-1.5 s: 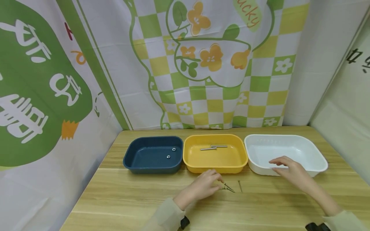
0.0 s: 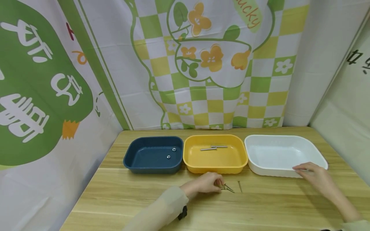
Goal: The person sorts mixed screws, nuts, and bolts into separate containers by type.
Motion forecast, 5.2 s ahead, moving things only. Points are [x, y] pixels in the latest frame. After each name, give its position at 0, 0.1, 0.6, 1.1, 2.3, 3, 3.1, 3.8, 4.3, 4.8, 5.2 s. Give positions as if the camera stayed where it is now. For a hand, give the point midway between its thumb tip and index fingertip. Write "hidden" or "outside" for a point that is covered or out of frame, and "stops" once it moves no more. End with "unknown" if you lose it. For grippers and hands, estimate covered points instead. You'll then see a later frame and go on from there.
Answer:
short brass screw: [223, 189] [223, 189] [223, 189] [223, 189] [244, 178] [252, 170] [253, 169] [258, 163] [261, 160] [268, 156] [276, 151]
left hand: [225, 187] [225, 187] [225, 189] [226, 189] [246, 178] [254, 169] [254, 168] [259, 163] [263, 160] stops

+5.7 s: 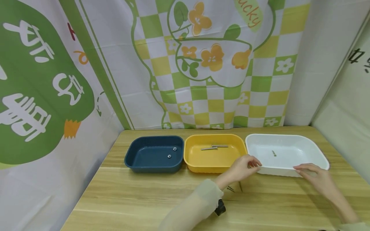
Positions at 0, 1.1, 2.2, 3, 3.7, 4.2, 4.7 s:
left hand: [261, 166] [249, 182] [244, 185] [243, 187] [244, 189] [245, 187] [246, 183]

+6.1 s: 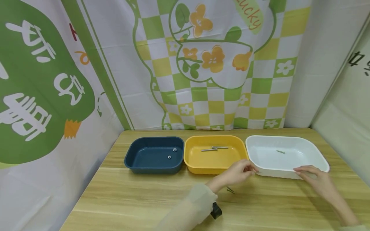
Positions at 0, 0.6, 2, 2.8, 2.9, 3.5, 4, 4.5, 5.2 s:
long dark screw: [257, 173] [262, 165] [268, 165] [263, 161] stops
left hand: [257, 171] [261, 165] [267, 162] [262, 169] [261, 170] [253, 177] [243, 183] [235, 187] [231, 188]

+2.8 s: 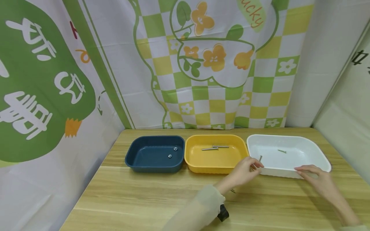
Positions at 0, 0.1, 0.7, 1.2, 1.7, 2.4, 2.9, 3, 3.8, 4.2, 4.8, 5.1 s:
left hand: [263, 168] [262, 170] [254, 177] [244, 183] [235, 186] [231, 188] [232, 188] [232, 189] [232, 192] stops

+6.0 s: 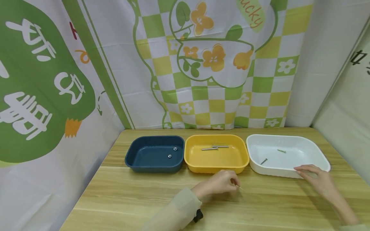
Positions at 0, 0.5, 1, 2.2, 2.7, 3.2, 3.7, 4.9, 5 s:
long brass screw: [238, 186] [244, 181] [249, 177] [259, 166] [262, 163] [263, 162] hidden [255, 161] [255, 161]
left hand: [239, 185] [244, 180] [249, 176] [258, 165] [260, 162] [263, 161] [262, 162] [253, 178] [251, 178]

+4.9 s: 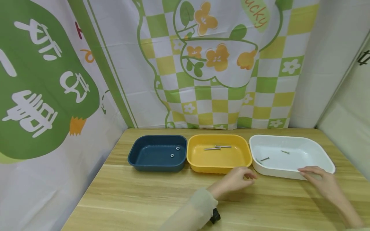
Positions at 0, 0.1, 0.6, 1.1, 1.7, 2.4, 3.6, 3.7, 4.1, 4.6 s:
left hand: [256, 178] [254, 179] [249, 182] [240, 185] [235, 185] stops

